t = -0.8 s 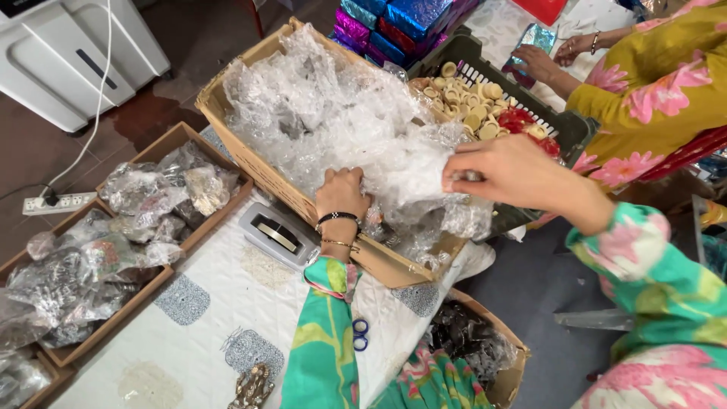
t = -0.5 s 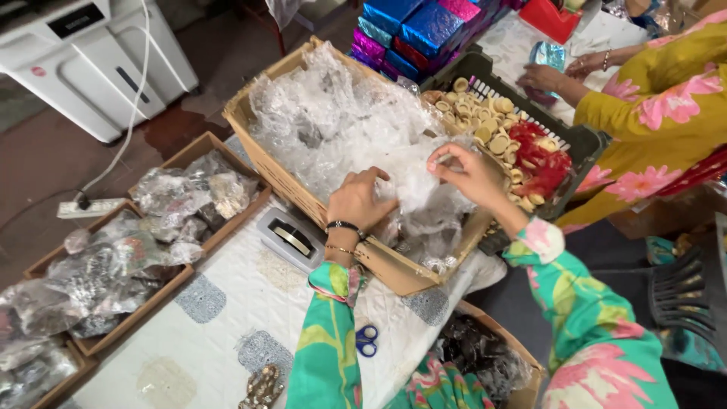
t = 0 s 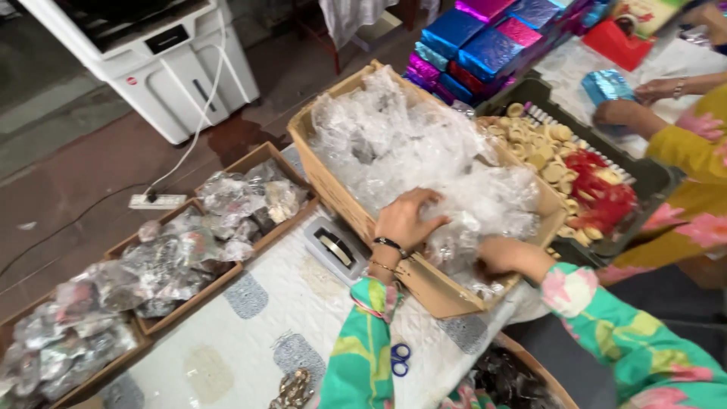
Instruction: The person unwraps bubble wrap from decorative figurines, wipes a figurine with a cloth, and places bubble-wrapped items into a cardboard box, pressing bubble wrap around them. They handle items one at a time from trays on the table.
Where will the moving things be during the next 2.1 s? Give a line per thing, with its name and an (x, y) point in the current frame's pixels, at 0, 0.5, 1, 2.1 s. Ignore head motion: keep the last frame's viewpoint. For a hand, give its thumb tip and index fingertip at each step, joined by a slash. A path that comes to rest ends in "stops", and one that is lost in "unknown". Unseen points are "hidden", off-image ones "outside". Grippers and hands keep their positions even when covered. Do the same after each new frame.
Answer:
crumpled clear bubble wrap sheet: (483, 207) (484, 220) (478, 217) (473, 234)
left hand: (446, 218)/(436, 195) (455, 223)/(446, 220) (427, 217)/(422, 192) (439, 243)/(440, 234)
right hand: (481, 267)/(481, 260) (458, 211)/(442, 194) (477, 252)/(462, 227) (474, 214)/(467, 202)

